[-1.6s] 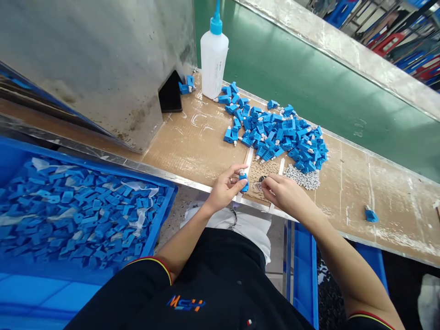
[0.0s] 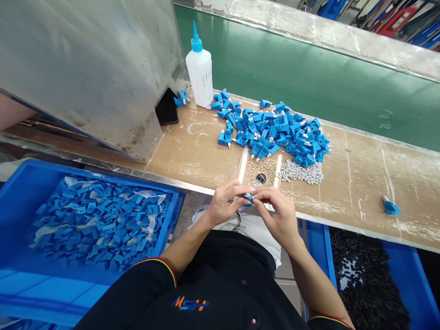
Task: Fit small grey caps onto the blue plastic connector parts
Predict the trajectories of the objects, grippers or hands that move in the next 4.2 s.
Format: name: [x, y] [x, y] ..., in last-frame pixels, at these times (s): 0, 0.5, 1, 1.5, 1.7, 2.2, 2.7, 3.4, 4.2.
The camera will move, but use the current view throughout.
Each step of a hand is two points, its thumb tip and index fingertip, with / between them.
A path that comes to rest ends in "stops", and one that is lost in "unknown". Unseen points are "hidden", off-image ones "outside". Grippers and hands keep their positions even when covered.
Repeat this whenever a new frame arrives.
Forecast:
blue plastic connector: [248, 197] [278, 200] [385, 204] [408, 207] [408, 207] [408, 207] hidden hidden hidden
blue plastic connector: [221, 138] [221, 138] [224, 137] [211, 139] [200, 150] [239, 181] [237, 178] [243, 185] [247, 193]
small grey cap: hidden hidden hidden hidden hidden hidden [270, 186] [257, 186] [250, 193]
left hand: [252, 201]/[254, 193] [260, 198]/[262, 190] [232, 140]/[225, 135] [210, 145]/[212, 138] [202, 155]/[205, 147] [244, 181]/[239, 174] [242, 179]/[238, 174] [243, 185]/[242, 179] [250, 198]/[251, 192]
right hand: [255, 200]/[254, 202] [257, 198]/[254, 195] [368, 192]/[371, 207] [293, 186]/[291, 186] [291, 181]/[290, 184] [281, 187]/[280, 193] [273, 185]/[271, 190] [259, 186]/[257, 191] [254, 195]/[250, 200]

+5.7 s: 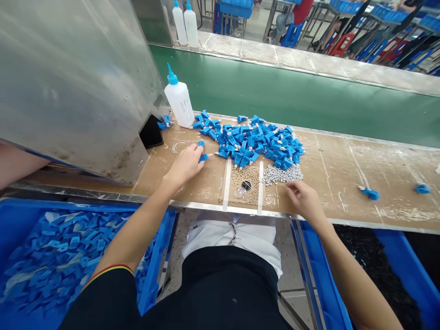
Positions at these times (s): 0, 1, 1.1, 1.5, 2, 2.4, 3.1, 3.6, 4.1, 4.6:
blue plastic connector: [203, 158] [213, 184] [212, 184] [213, 188] [214, 189] [219, 196] [232, 202] [230, 201] [233, 197] [352, 193]
small grey cap: hidden hidden hidden [246, 190] [240, 192] [237, 191] [234, 196] hidden hidden hidden
left hand: [203, 160]/[204, 160] [217, 184]/[217, 176] [216, 184]/[216, 177] [216, 186]/[217, 182] [217, 187]/[219, 182] [220, 196]/[218, 190] [235, 202]/[231, 197] [232, 205]/[231, 199] [240, 199]/[243, 192] [230, 156]/[224, 149]
right hand: [291, 186]/[290, 187] [266, 192]/[267, 197] [266, 192]/[267, 196] [250, 191]/[250, 195] [244, 192]/[245, 197] [239, 191]/[239, 197] [237, 199]/[236, 204] [235, 205]/[233, 203] [235, 202]/[235, 203] [347, 189]/[350, 195]

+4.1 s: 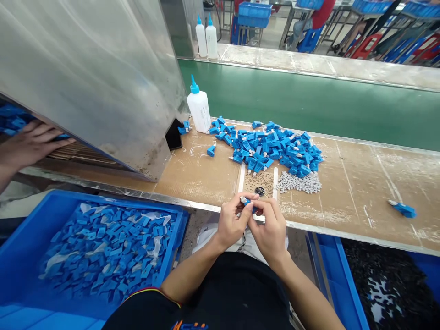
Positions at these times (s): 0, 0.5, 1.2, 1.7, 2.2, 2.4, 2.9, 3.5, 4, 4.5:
blue plastic connector: [247, 203] [380, 208] [394, 209] [394, 209] [394, 209] [394, 209] [394, 209] hidden hidden hidden
blue plastic connector: hidden hidden hidden [223, 186] [234, 189] [236, 194] [231, 190] [229, 194] [229, 193] [238, 207]
left hand: [254, 205]/[257, 199] [244, 161]/[238, 155] [230, 180]/[227, 183] [226, 188]/[228, 178] [238, 189]/[235, 183] [240, 192]/[233, 189] [234, 189]/[232, 185] [234, 190]/[233, 187] [233, 191]/[232, 187] [242, 208]/[239, 201]
right hand: [249, 208]/[249, 208] [374, 203]/[378, 210] [309, 193]/[309, 196] [303, 199]/[302, 204] [304, 199]/[304, 202] [298, 201]/[300, 204] [281, 201]/[281, 206] [258, 196]/[258, 202] [256, 195]/[257, 201] [245, 204]/[245, 209]

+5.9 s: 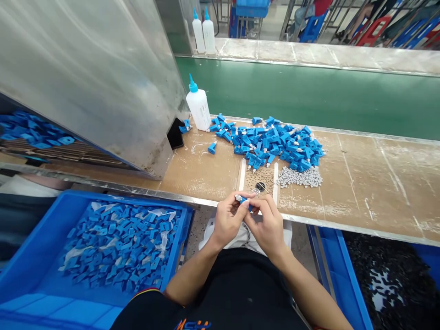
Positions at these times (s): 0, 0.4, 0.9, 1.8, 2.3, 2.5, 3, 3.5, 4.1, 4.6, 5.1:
blue plastic connector: [212, 148] [212, 148] [220, 157] [229, 191] [225, 186] [225, 186] [225, 187] [223, 186] [222, 186] [219, 186] [216, 187]
blue plastic connector: [244, 201] [324, 198] [427, 207] stops
small grey cap: hidden hidden hidden hidden hidden hidden hidden hidden [279, 189] [254, 190] [253, 190]
left hand: [250, 201]/[253, 197] [233, 158]/[232, 157] [223, 157]/[220, 158] [233, 189]/[228, 188] [226, 183]/[220, 184] [226, 183]/[220, 184] [224, 185]/[221, 185] stops
right hand: [246, 206]/[245, 205] [324, 198]/[324, 197] [345, 189]/[342, 190] [314, 189]/[313, 193] [313, 188]/[310, 193] [314, 187]/[312, 192] [311, 193]/[312, 196] [282, 194]/[280, 198] [280, 190]/[280, 195] [255, 189]/[259, 196] [254, 191]/[258, 198]

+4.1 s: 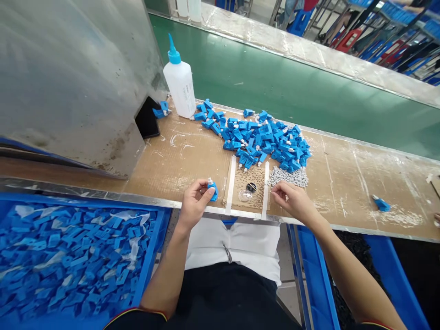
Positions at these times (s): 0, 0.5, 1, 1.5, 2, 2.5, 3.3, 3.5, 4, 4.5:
blue plastic connector: [212, 191] [210, 192] [208, 194] [223, 205] [237, 212] [236, 211] [249, 247] [260, 229] [377, 204] [383, 207]
small grey cap: [271, 191] [245, 192] [247, 194] [249, 197] [244, 204] hidden hidden hidden hidden hidden
left hand: [215, 188]/[211, 187] [216, 189]/[212, 188] [215, 189]/[212, 189] [228, 203]/[224, 196] [243, 211]/[238, 203] [241, 213]/[241, 208] [258, 245]/[252, 226] [267, 228]/[264, 215] [233, 145]/[237, 144] [224, 177]/[218, 170]
right hand: [272, 193]/[272, 197] [248, 192]/[251, 199] [246, 194]/[250, 201] [251, 197]/[252, 203] [247, 206]/[246, 211] [245, 209]/[242, 215] [250, 241]/[249, 239] [256, 230]/[255, 228] [369, 195]/[371, 205] [290, 190]/[289, 190]

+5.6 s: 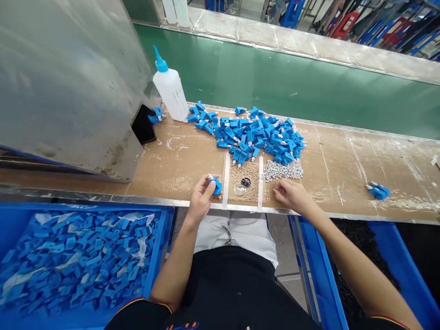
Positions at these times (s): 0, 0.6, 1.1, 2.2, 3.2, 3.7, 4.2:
blue plastic connector: [217, 186] [217, 186] [216, 185] [228, 203] [229, 203] [236, 190] [350, 181]
small grey cap: hidden [264, 187] [253, 191] [233, 197] hidden hidden hidden
left hand: [216, 181]/[217, 178] [216, 182]/[218, 179] [216, 182]/[218, 179] [228, 202]/[228, 193] [233, 207]/[233, 200] [244, 193]/[246, 185] [237, 161]/[241, 148]
right hand: [276, 190]/[277, 193] [266, 188]/[267, 192] [255, 190]/[257, 194] [233, 200]/[236, 205] [234, 206]/[234, 205] [240, 196]/[237, 199] [343, 177]/[349, 185]

